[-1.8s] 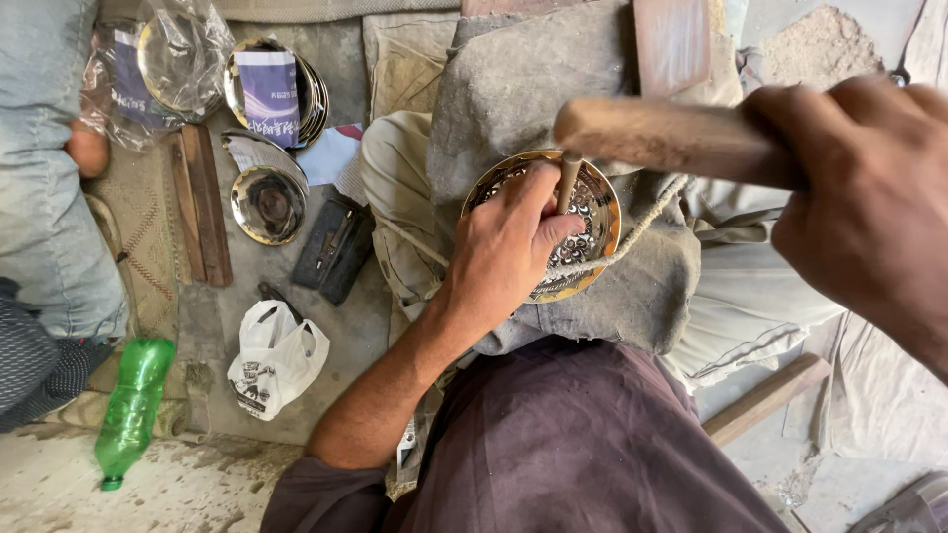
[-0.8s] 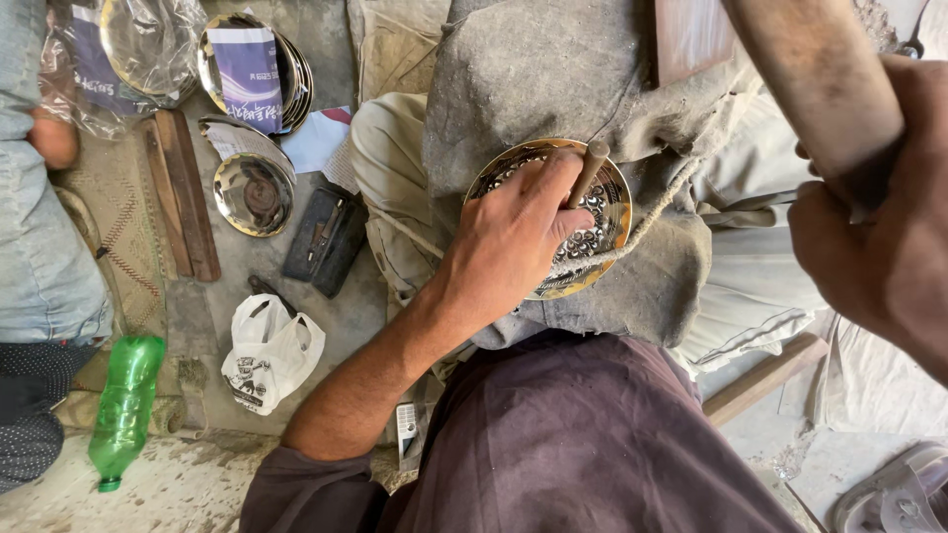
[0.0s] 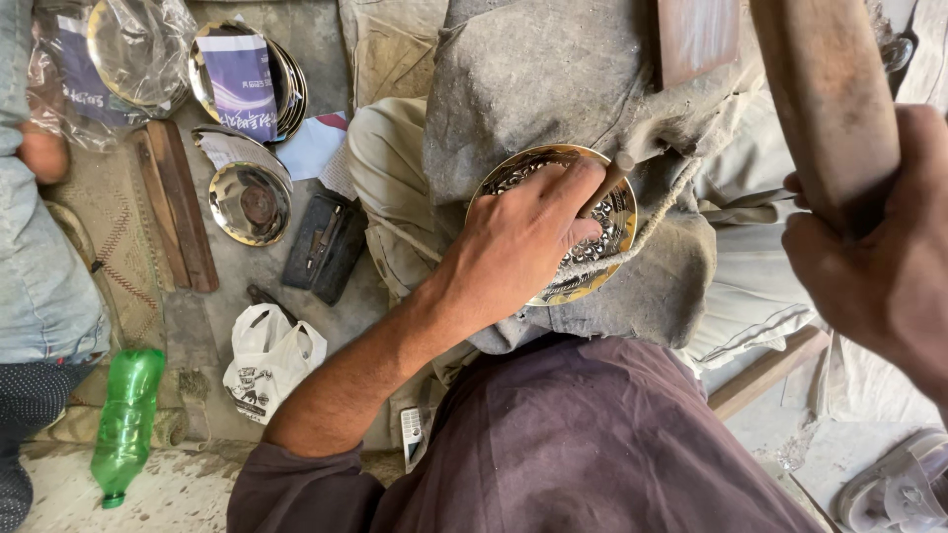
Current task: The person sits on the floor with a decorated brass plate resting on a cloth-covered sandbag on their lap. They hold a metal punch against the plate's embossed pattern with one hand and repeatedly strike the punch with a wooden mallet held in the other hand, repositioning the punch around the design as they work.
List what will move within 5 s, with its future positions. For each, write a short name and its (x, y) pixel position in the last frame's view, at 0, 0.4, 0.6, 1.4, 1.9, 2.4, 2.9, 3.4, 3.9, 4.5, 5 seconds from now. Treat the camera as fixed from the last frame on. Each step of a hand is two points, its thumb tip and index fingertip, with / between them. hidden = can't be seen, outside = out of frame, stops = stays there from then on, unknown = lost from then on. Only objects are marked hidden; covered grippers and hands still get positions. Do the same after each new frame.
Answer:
wooden mallet: (829, 111) (848, 126) (762, 172) (802, 205) (824, 240) (761, 246) (818, 270) (754, 285) (841, 253) (868, 189) (740, 148)
metal punch: (601, 190) (606, 193) (610, 197) (619, 211) (623, 211) (632, 220) (628, 233) (633, 243) (508, 166) (609, 148) (612, 152)
left hand: (598, 229)/(600, 165) (596, 234)/(603, 176) (600, 238)/(612, 177) (594, 241)/(617, 192) (585, 236)/(619, 196) (587, 239)/(622, 209) (589, 244)/(635, 212) (592, 243)/(648, 216) (535, 192)/(520, 156) (615, 184)/(622, 111) (611, 186)/(623, 122)
right hand: (823, 203)/(833, 125) (820, 223)/(835, 155) (817, 226)/(826, 159) (801, 263)/(804, 226) (780, 291)/(780, 271) (760, 300)/(801, 250) (747, 307)/(781, 267) (730, 333)/(763, 293) (762, 317)/(812, 280) (788, 262)/(836, 224) (799, 208)/(805, 208)

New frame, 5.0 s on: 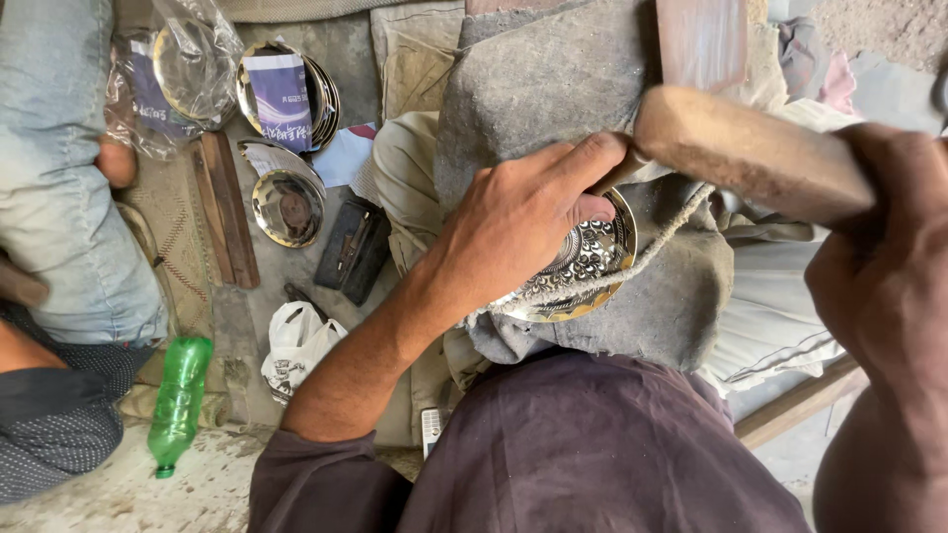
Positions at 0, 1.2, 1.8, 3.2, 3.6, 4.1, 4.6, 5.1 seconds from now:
wooden mallet: (770, 163) (830, 141) (760, 158) (840, 152) (808, 166) (751, 196) (729, 205) (798, 184)
metal punch: (615, 173) (604, 178) (599, 182) (577, 206) (575, 208) (573, 209) (576, 215) (575, 224)
left hand: (614, 207)/(624, 143) (596, 205)/(609, 146) (593, 211)/(603, 159) (585, 237)/(583, 185) (581, 235)/(581, 180) (583, 240)/(580, 185) (583, 249)/(579, 200) (578, 256)/(578, 200)
right hand: (836, 229)/(842, 230) (829, 205)/(822, 171) (830, 211)/(821, 150) (828, 238)/(823, 181) (825, 249)/(818, 190) (813, 245)/(803, 187) (804, 249)/(788, 196) (805, 267)/(799, 207)

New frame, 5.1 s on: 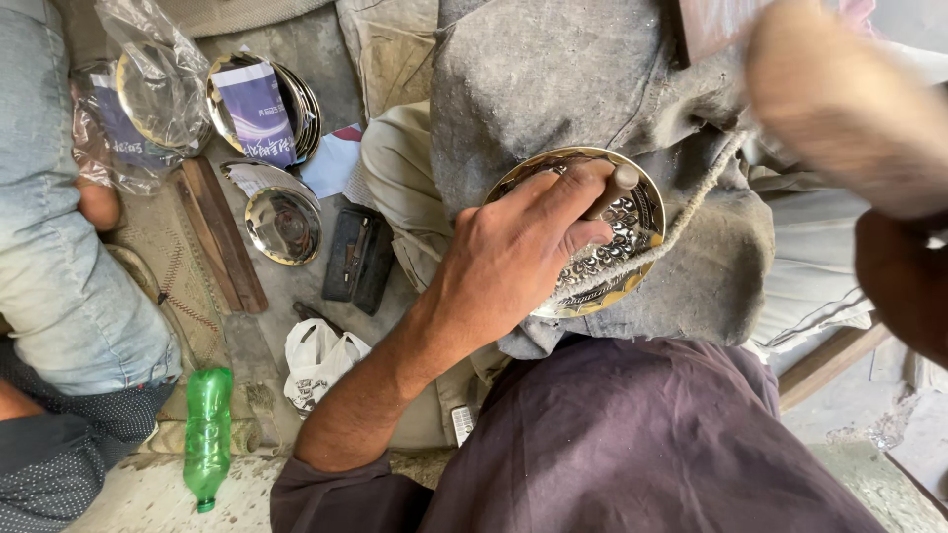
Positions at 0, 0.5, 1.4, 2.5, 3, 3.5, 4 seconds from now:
wooden mallet: (852, 118) (770, 151) (794, 183) (944, 78) (798, 93) (915, 81) (818, 114)
metal punch: (606, 200) (604, 198) (585, 191) (619, 144) (634, 143) (633, 149) (632, 159)
left hand: (613, 236)/(606, 173) (611, 231)/(605, 179) (605, 216)/(594, 168) (635, 184)/(610, 125) (641, 187)/(626, 128) (638, 190)/(630, 133) (636, 197)/(634, 135)
right hand: (867, 212)/(855, 145) (853, 206)/(854, 133) (852, 244)/(873, 162) (880, 183)/(932, 92) (880, 160)/(932, 68) (881, 173)/(925, 90) (876, 175)/(919, 93)

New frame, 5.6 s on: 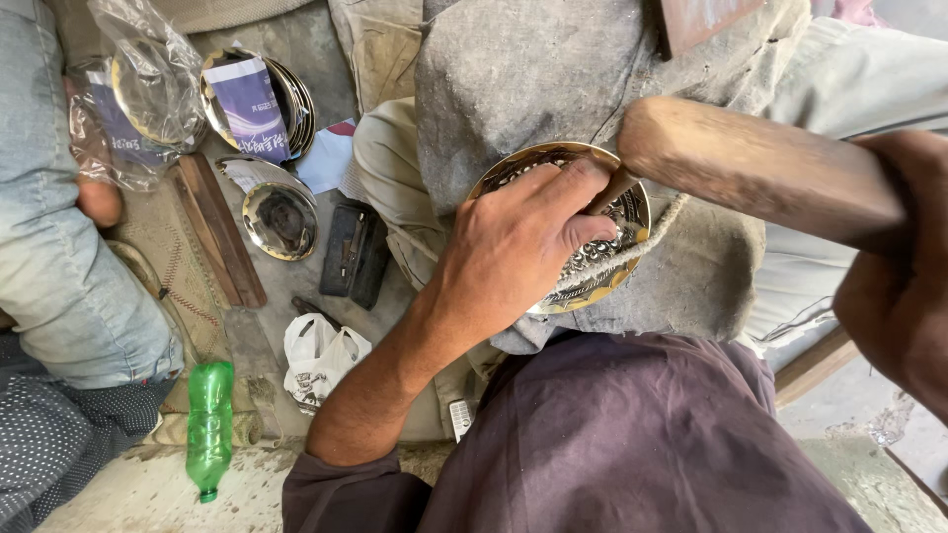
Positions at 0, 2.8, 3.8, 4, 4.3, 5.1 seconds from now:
wooden mallet: (770, 175) (787, 66) (781, 51) (796, 45) (835, 20) (779, 86)
metal punch: (609, 192) (613, 130) (599, 135) (596, 142) (596, 148) (600, 159)
left hand: (615, 227)/(609, 168) (610, 164)/(606, 96) (585, 166)/(582, 122) (576, 164)/(582, 117) (590, 180)/(587, 129) (576, 178)/(583, 143)
right hand: (867, 234)/(893, 169) (897, 111)/(884, 50) (922, 94)/(901, 35) (919, 95)/(894, 32) (919, 110)/(886, 40) (929, 141)/(884, 62)

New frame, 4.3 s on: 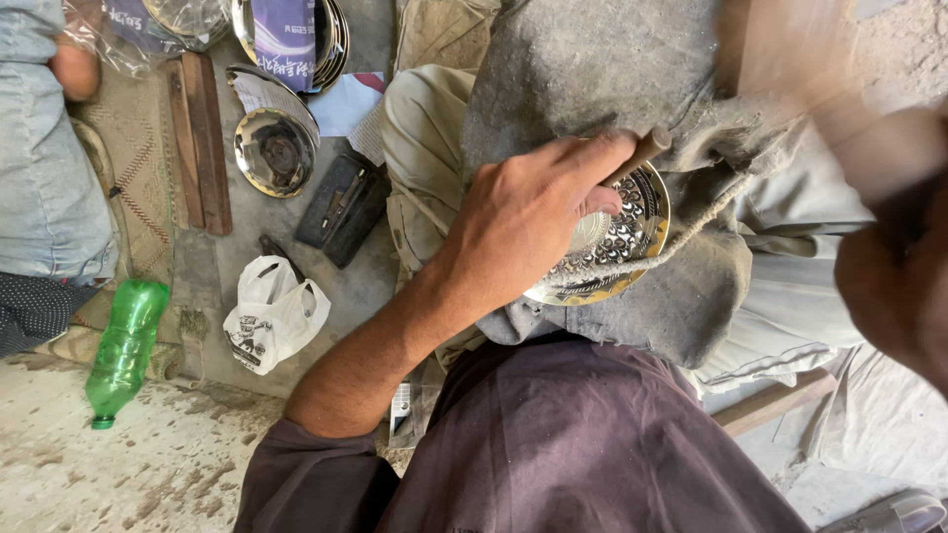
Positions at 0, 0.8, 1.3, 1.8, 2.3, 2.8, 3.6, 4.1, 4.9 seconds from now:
wooden mallet: (844, 118) (786, 161) (886, 136) (879, 131) (918, 203) (921, 221) (920, 196) (910, 155) (804, 146)
metal punch: (628, 164) (628, 176) (614, 179) (543, 149) (488, 157) (495, 161) (640, 136) (655, 138) (645, 150)
left hand: (613, 192)/(627, 144) (600, 188)/(618, 157) (609, 209)/(616, 166) (565, 182)/(552, 136) (522, 187)/(488, 146) (526, 195)/(498, 156) (631, 182)/(645, 106) (636, 182)/(657, 112) (627, 179)/(647, 126)
right hand: (887, 212)/(879, 147) (889, 239)/(873, 164) (882, 251)/(870, 183) (892, 282)/(890, 227) (897, 297)/(899, 253) (898, 294)/(903, 256) (887, 277)/(902, 249) (879, 261)/(905, 234) (878, 203)/(921, 156)

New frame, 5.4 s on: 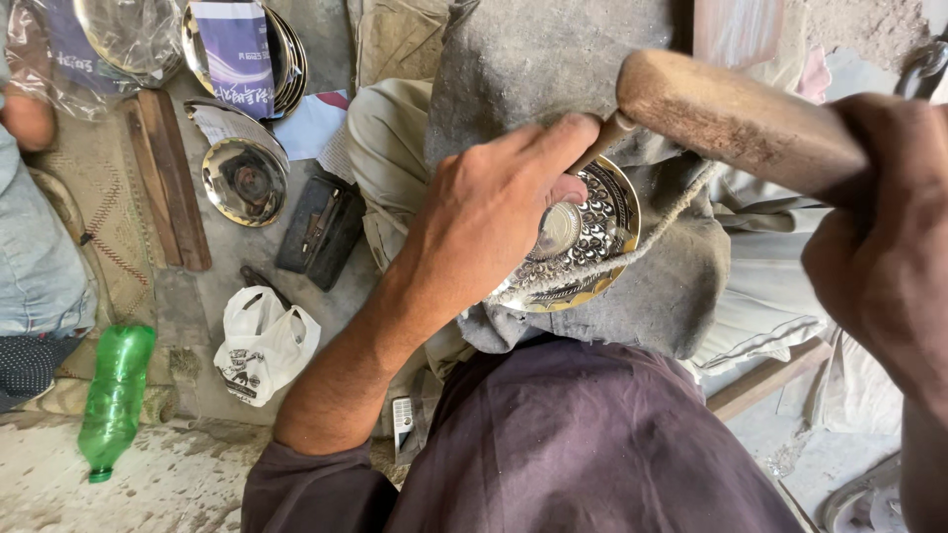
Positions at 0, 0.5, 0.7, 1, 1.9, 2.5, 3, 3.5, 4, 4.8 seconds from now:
wooden mallet: (748, 130) (755, 125) (786, 100) (769, 114) (764, 137) (800, 64) (716, 133) (738, 143) (783, 147) (729, 53)
metal punch: (595, 147) (602, 152) (592, 150) (589, 149) (572, 178) (446, 190) (522, 113) (468, 164) (469, 202) (583, 150)
embossed brass plate: (558, 228) (558, 228) (558, 228) (558, 228) (558, 228) (551, 221) (575, 217) (576, 222) (588, 219) (588, 219)
left hand: (575, 171)/(589, 124) (570, 180)/(591, 128) (568, 183)/(584, 131) (568, 181)/(581, 130) (563, 193)/(561, 157) (466, 205)/(438, 194) (529, 150)/(508, 98) (489, 186)/(469, 152) (519, 216)/(485, 186) (606, 162)/(574, 135)
right hand: (852, 190)/(873, 120) (866, 177)/(854, 113) (856, 178)/(850, 121) (839, 184)/(832, 128) (810, 214)/(810, 166) (784, 214)/(793, 146) (693, 230)/(720, 162) (695, 251)/(717, 174) (719, 242)/(748, 177) (873, 88)/outside

